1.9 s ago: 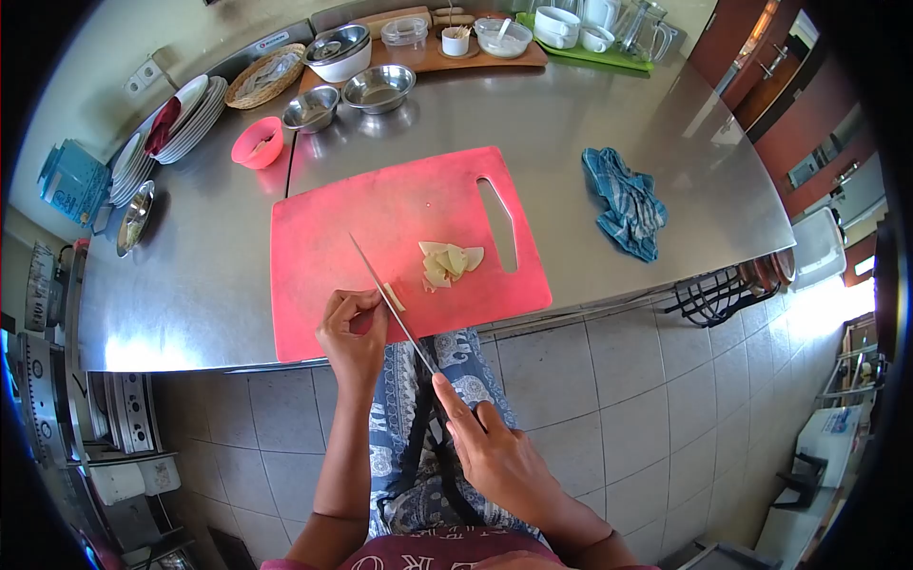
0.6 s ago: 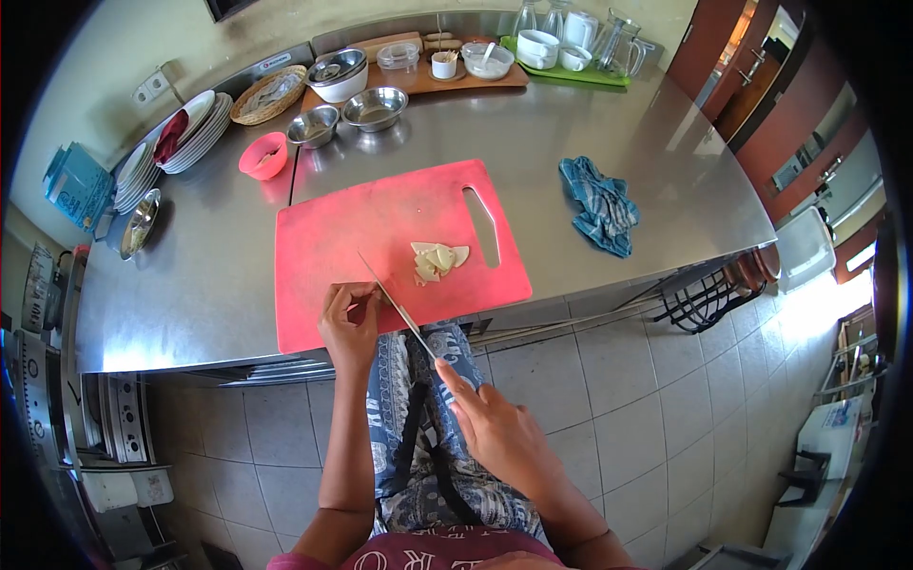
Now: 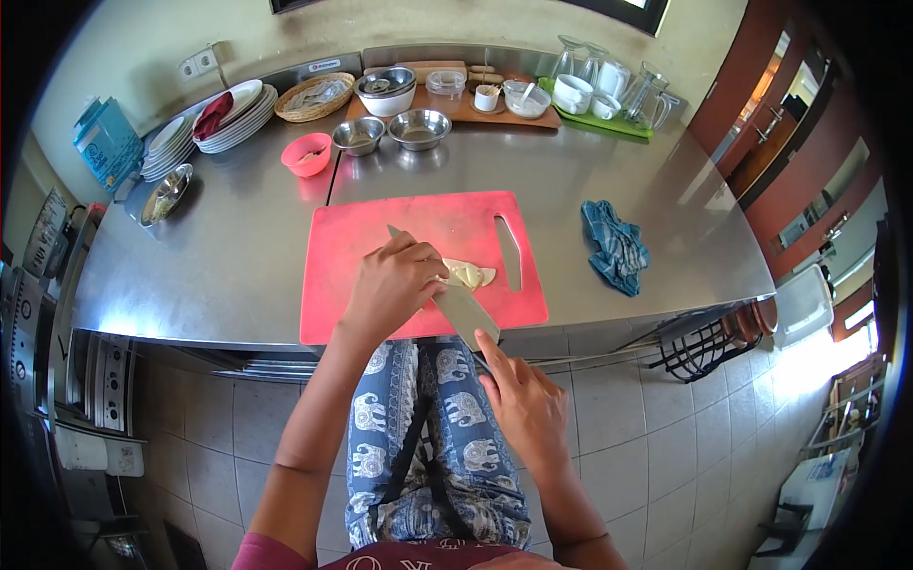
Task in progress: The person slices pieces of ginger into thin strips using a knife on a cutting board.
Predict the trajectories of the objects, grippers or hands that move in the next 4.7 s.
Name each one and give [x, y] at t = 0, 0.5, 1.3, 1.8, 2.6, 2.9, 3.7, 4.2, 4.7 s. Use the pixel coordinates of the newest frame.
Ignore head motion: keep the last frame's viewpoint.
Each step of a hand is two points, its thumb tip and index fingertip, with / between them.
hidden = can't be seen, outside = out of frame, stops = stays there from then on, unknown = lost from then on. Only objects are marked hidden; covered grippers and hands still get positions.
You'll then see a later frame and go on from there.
chef's knife with black handle: [462, 311] [467, 315] [470, 316] [440, 319] [441, 314] [436, 319] [441, 313] [434, 321] [434, 317]
left hand: [438, 285]/[439, 276] [447, 294]/[448, 284] [398, 251]/[397, 234] [407, 299]/[405, 292] stops
right hand: [485, 381]/[483, 331] [487, 383]/[488, 330] [497, 399]/[502, 355] [470, 406]/[472, 356] [471, 402]/[472, 353] [469, 406]/[468, 357] [474, 397]/[474, 349] [470, 403]/[466, 360] [471, 390]/[466, 345]

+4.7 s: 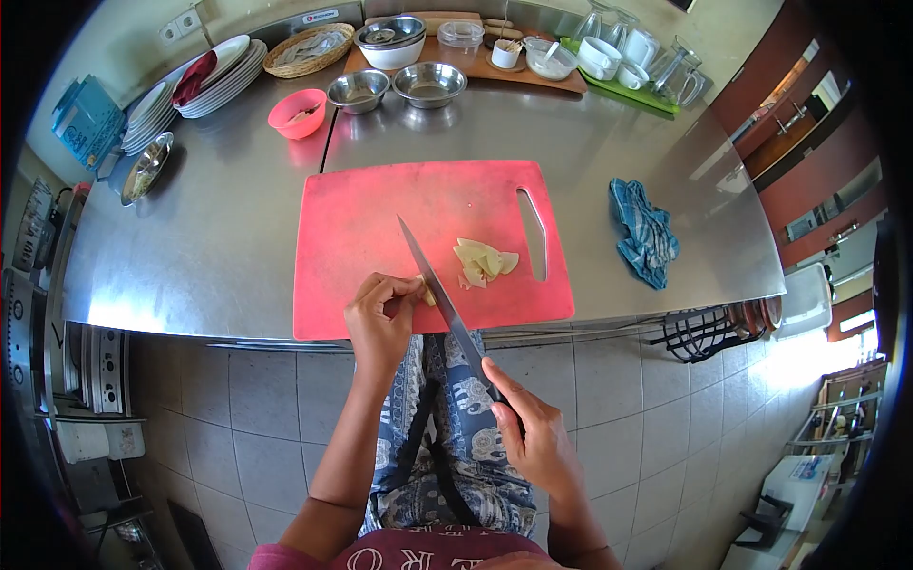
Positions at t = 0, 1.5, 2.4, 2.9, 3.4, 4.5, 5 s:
chef's knife with black handle: [454, 319] [473, 331] [496, 321] [503, 328] [517, 310] [475, 317] [467, 333]
left hand: [414, 287]/[414, 283] [410, 290]/[411, 280] [479, 285]/[478, 277] [451, 211]/[468, 196] [425, 282]/[420, 268] [421, 286]/[424, 276] [407, 279]/[413, 261]
right hand: [494, 405]/[491, 356] [493, 419]/[498, 372] [515, 390]/[522, 338] [522, 401]/[543, 357] [537, 401]/[550, 362] [507, 414]/[516, 375] [499, 421]/[504, 386]

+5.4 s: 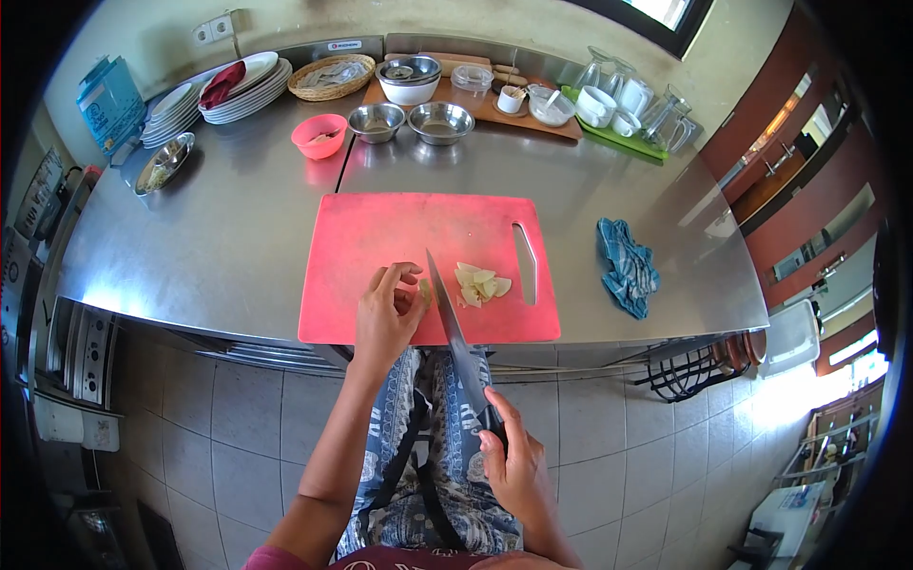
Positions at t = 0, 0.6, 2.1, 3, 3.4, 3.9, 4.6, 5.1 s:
chef's knife with black handle: [456, 339] [450, 334] [447, 339] [447, 312] [433, 294] [427, 286] [448, 333] [472, 329]
left hand: [421, 291]/[416, 277] [421, 288]/[413, 288] [410, 292]/[406, 290] [417, 292]/[410, 291] [419, 291]/[409, 292] [416, 289]/[409, 288] [413, 288]/[401, 284] [450, 312]/[455, 289]
right hand: [482, 432]/[490, 393] [464, 431]/[474, 386] [460, 439]/[473, 393] [469, 404]/[478, 354] [457, 373]/[459, 329] [445, 359]/[449, 319] [461, 409]/[473, 364] [481, 396]/[498, 359]

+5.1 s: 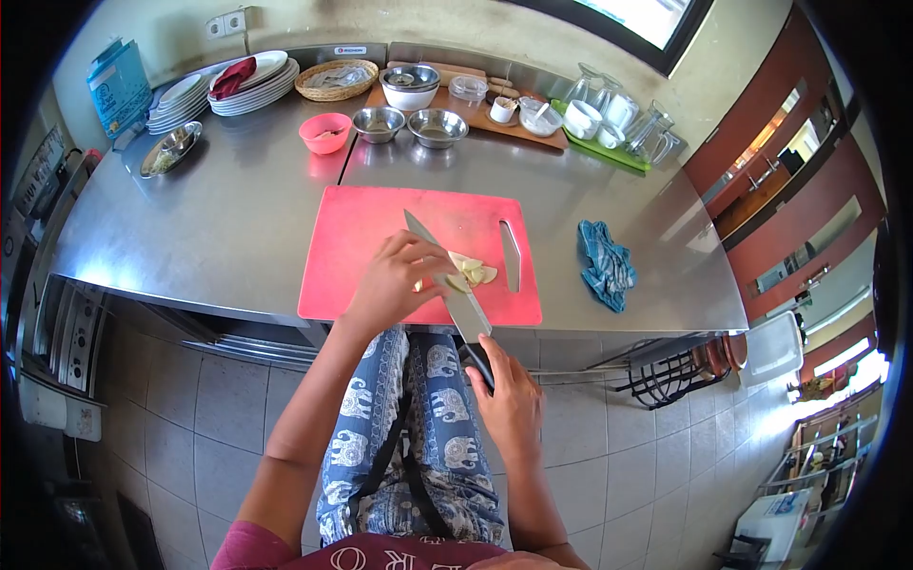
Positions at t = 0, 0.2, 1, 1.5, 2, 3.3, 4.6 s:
chef's knife with black handle: [462, 305] [465, 310] [542, 310] [455, 308] [438, 305] [433, 294] [413, 259]
left hand: [442, 291]/[448, 269] [456, 295]/[461, 282] [452, 253]/[457, 243] [406, 270]/[399, 251] [409, 276]/[405, 270] stops
right hand: [470, 370]/[486, 332] [471, 374]/[488, 339] [536, 375]/[558, 352] [480, 386]/[480, 349] [454, 391]/[460, 348] [447, 381]/[455, 335] [434, 316]/[435, 284]

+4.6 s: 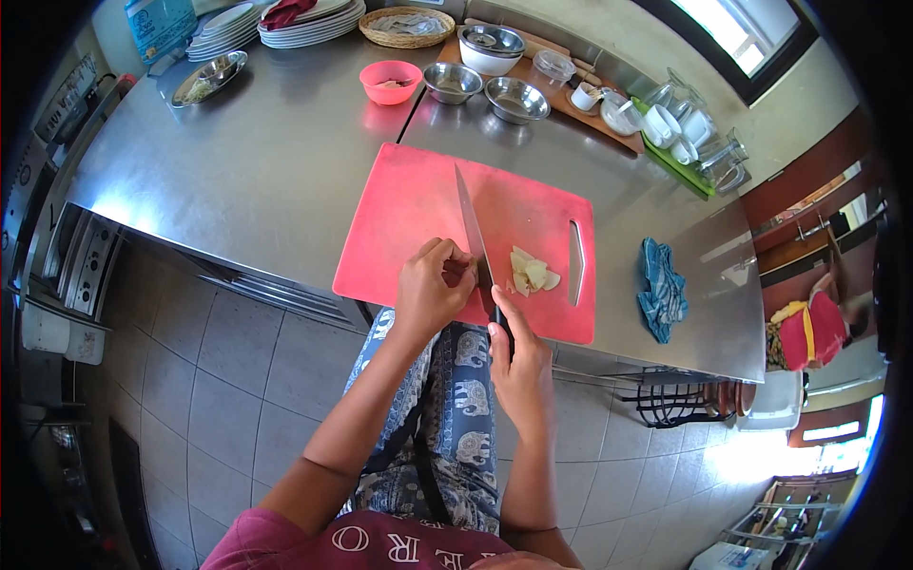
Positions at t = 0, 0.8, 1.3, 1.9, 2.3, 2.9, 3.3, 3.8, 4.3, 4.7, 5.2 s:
chef's knife with black handle: [481, 255] [491, 284] [489, 285] [487, 280] [484, 260] [481, 261] [485, 286] [492, 309] [501, 304] [498, 295] [491, 292]
right hand: [492, 325]/[500, 289] [503, 368]/[512, 329] [504, 371]/[510, 334] [498, 364]/[506, 326] [497, 341]/[504, 305] [496, 338]/[504, 300] [494, 362]/[503, 323] [503, 388]/[511, 349] [516, 376]/[527, 338] [506, 377]/[518, 341] [499, 376]/[514, 340]

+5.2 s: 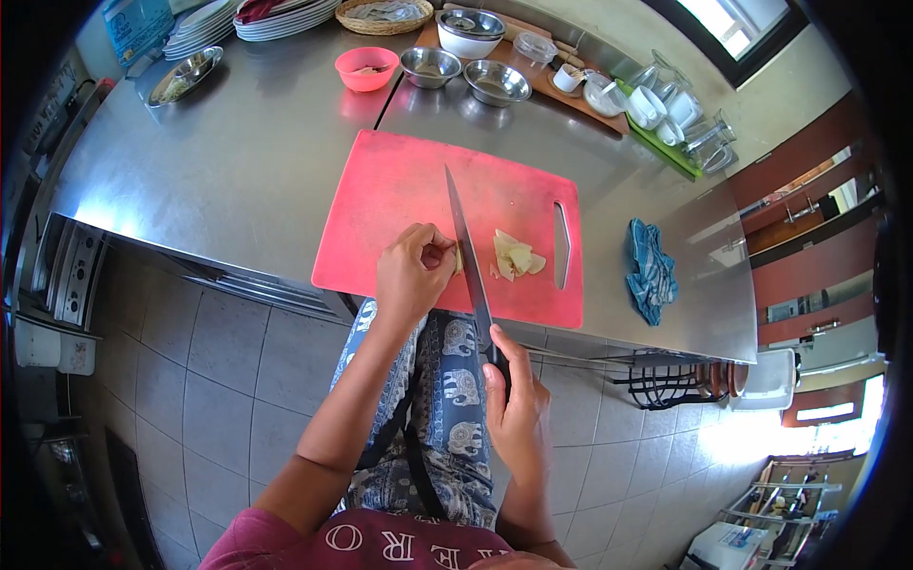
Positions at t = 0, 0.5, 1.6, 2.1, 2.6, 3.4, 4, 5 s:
chef's knife with black handle: [474, 278] [476, 270] [471, 248] [468, 255] [470, 267] [474, 298] [487, 294] [482, 300]
left hand: [451, 249]/[443, 253] [451, 248]/[444, 249] [451, 249]/[442, 251] [447, 249]/[441, 253] [447, 250]/[440, 255] [446, 247]/[442, 239] [447, 251]/[444, 236] [454, 252]/[455, 239]
right hand: [486, 365]/[499, 327] [499, 353]/[501, 319] [490, 322]/[495, 293] [482, 332]/[492, 301] [482, 347]/[492, 315] [486, 378]/[496, 345] [501, 373]/[511, 340] [490, 379]/[503, 347]

